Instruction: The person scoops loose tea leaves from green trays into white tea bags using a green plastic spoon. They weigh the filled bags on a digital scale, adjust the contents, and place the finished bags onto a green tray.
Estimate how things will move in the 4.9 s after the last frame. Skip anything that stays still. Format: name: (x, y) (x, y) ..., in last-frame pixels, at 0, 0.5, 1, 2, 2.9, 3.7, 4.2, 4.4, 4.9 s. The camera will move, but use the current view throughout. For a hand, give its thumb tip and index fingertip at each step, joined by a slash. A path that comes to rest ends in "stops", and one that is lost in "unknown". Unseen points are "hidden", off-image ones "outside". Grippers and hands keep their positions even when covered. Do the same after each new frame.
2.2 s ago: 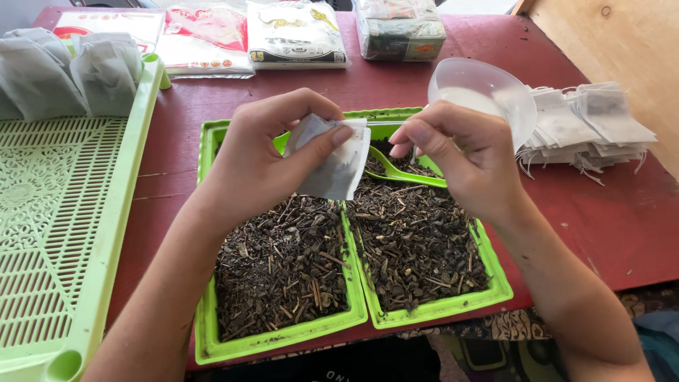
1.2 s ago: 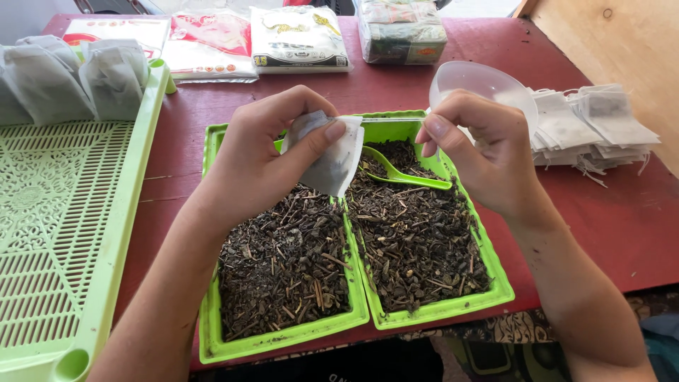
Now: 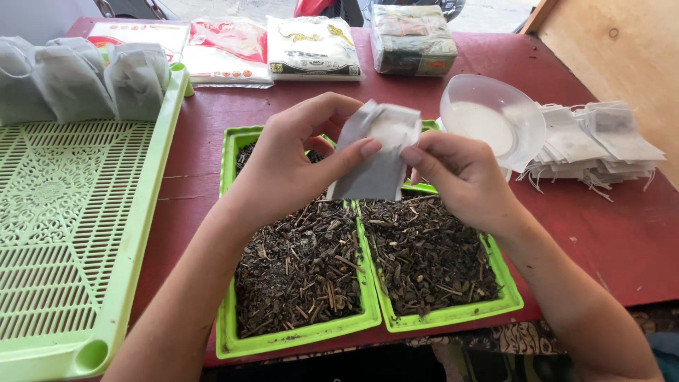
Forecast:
filled white tea bag: (377, 154) (390, 132) (388, 132) (391, 144) (397, 139) (398, 133) (404, 131) stops
left hand: (375, 148)/(372, 119) (369, 152)/(361, 143) (368, 153)/(358, 142) (381, 174)/(370, 175) (380, 179)/(371, 162) (382, 174)/(374, 169) (390, 206)/(391, 165) (385, 184)/(384, 158) (376, 160)/(358, 146)
right hand: (408, 157)/(403, 166) (423, 134)/(419, 148) (407, 159)/(401, 142) (398, 170)/(386, 161) (414, 181)/(404, 167) (414, 162)/(400, 160) (413, 156)/(398, 142) (438, 133)/(390, 137) (411, 163)/(389, 151)

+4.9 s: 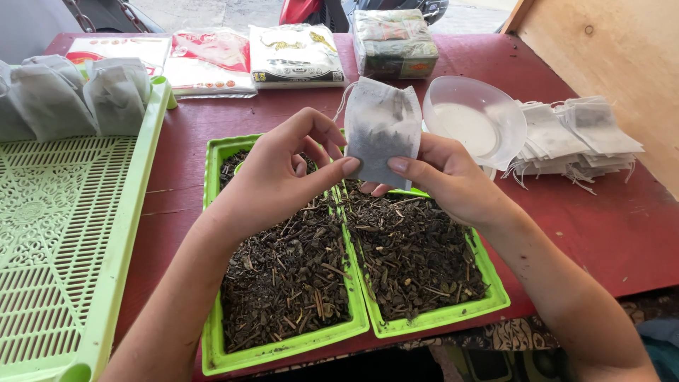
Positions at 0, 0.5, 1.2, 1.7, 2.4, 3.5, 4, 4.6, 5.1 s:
filled white tea bag: (382, 133) (382, 136) (383, 135) (410, 112) (489, 43) (462, 87) (470, 86) stops
left hand: (356, 165)/(337, 152) (355, 170)/(336, 166) (356, 169)/(345, 169) (377, 169)/(386, 137) (470, 67)/(459, 58) (453, 94)/(441, 82) (453, 92)/(440, 78) (440, 71)/(422, 70) (432, 78)/(417, 81)
right hand: (391, 167)/(370, 155) (393, 167)/(367, 158) (397, 173)/(390, 150) (435, 150)/(421, 121) (499, 66)/(511, 59) (470, 98)/(480, 97) (496, 86)/(497, 94) (551, 56)/(541, 74) (544, 59)/(530, 77)

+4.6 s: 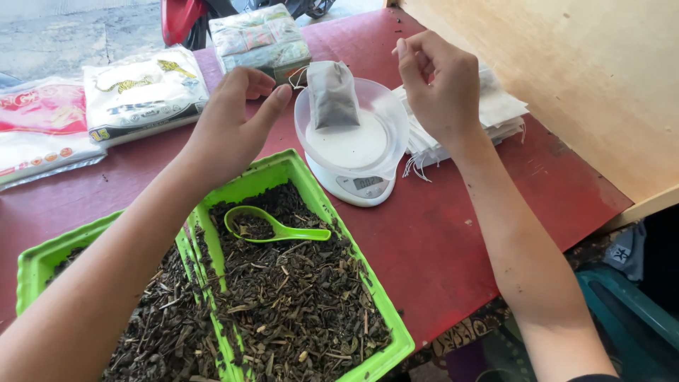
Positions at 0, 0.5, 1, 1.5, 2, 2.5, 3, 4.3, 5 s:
filled white tea bag: (333, 95) (333, 95) (333, 95) (333, 95) (333, 95) (332, 91) (335, 89) (153, 197) (56, 235)
left hand: (285, 92)/(273, 90) (274, 104)/(270, 106) (286, 109)/(281, 111) (288, 104)/(280, 108) (311, 86)/(291, 72) (312, 71)/(308, 52) (325, 64)/(330, 50) (190, 218)/(171, 178) (112, 257)/(123, 228)
right hand: (401, 45)/(400, 66) (395, 51)/(390, 70) (375, 67)/(377, 84) (375, 69)/(378, 85) (355, 103)/(353, 83) (352, 113)/(343, 90) (355, 114)/(346, 102) (219, 194)/(208, 166) (166, 252)/(171, 245)

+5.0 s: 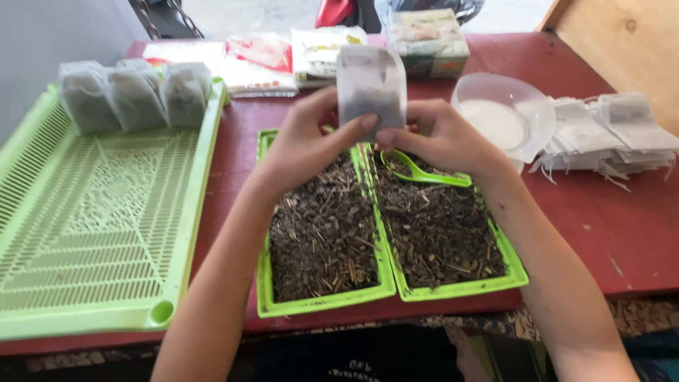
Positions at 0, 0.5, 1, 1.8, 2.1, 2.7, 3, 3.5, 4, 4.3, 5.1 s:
filled white tea bag: (371, 93) (371, 92) (375, 98) (376, 113) (375, 114) (373, 109) (368, 95) (377, 92) (383, 83) (382, 84) (186, 84)
left hand: (378, 121)/(371, 114) (369, 131)/(364, 143) (370, 129)/(374, 139) (367, 129)/(353, 134) (364, 127)/(353, 133) (367, 124)/(363, 129) (360, 105)/(356, 108) (370, 106)/(371, 108) (369, 100)/(379, 94) (368, 100)/(378, 95) (172, 97)/(159, 89)
right hand: (380, 141)/(379, 140) (376, 139)/(379, 145) (377, 131)/(379, 140) (379, 134)/(380, 140) (379, 126)/(379, 134) (381, 123)/(381, 134) (382, 104)/(379, 123) (375, 93)/(375, 116) (389, 85)/(377, 98) (388, 85)/(374, 96) (198, 99)/(196, 75)

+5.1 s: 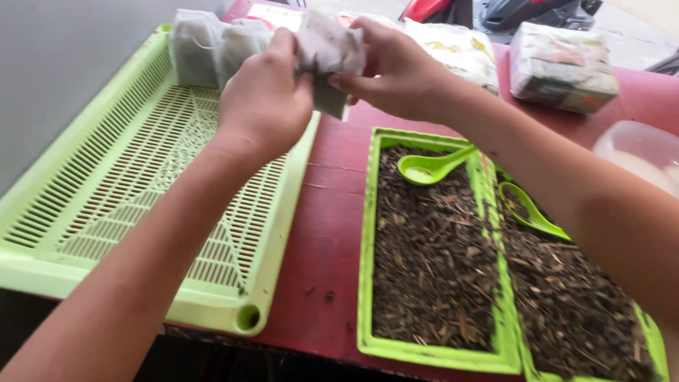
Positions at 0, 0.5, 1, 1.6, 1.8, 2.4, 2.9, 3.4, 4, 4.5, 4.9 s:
filled white tea bag: (328, 64) (273, 73) (285, 83) stops
green plastic spoon: (536, 220) (536, 220) (536, 220) (536, 220) (536, 220) (536, 220) (536, 220) (536, 220) (536, 220) (535, 218) (559, 198)
left hand: (305, 75)/(292, 62) (253, 82)/(250, 68) (263, 93)/(261, 85) (262, 75)/(254, 83) (262, 81)/(251, 87) (400, 122)/(381, 120) (450, 120)/(425, 121) (470, 120)/(446, 120) (506, 130)/(504, 130) (500, 144)/(498, 136) (505, 144)/(501, 136)
right hand: (331, 83)/(339, 56) (275, 65)/(286, 58) (301, 60)/(305, 72) (316, 63)/(312, 63) (324, 61)/(318, 56) (455, 114)/(439, 99) (566, 161)/(562, 149) (644, 174)/(629, 156) (663, 192)/(634, 176) (575, 242)/(580, 237) (604, 210)/(611, 194)

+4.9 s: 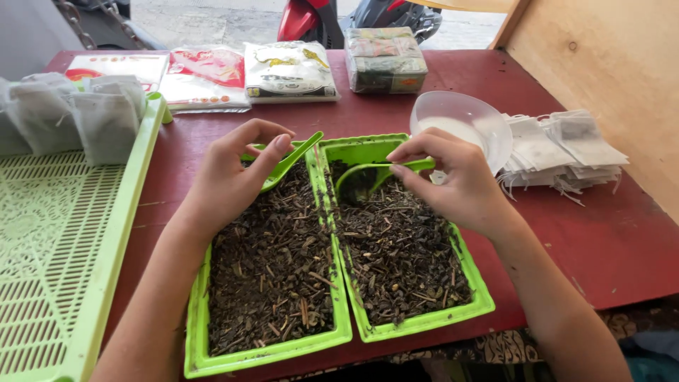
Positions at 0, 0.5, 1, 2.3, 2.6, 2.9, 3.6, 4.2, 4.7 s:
green plastic spoon: (382, 172) (408, 200) (381, 218) (413, 215) (385, 206) (396, 181) (402, 208) (396, 188) (400, 183)
right hand: (396, 173)/(393, 158) (433, 205)/(419, 200) (396, 226)/(383, 221) (426, 218)/(416, 216) (399, 216)/(389, 211) (413, 201)/(401, 188) (420, 214)/(405, 210) (408, 189)/(400, 179) (409, 180)/(403, 174)

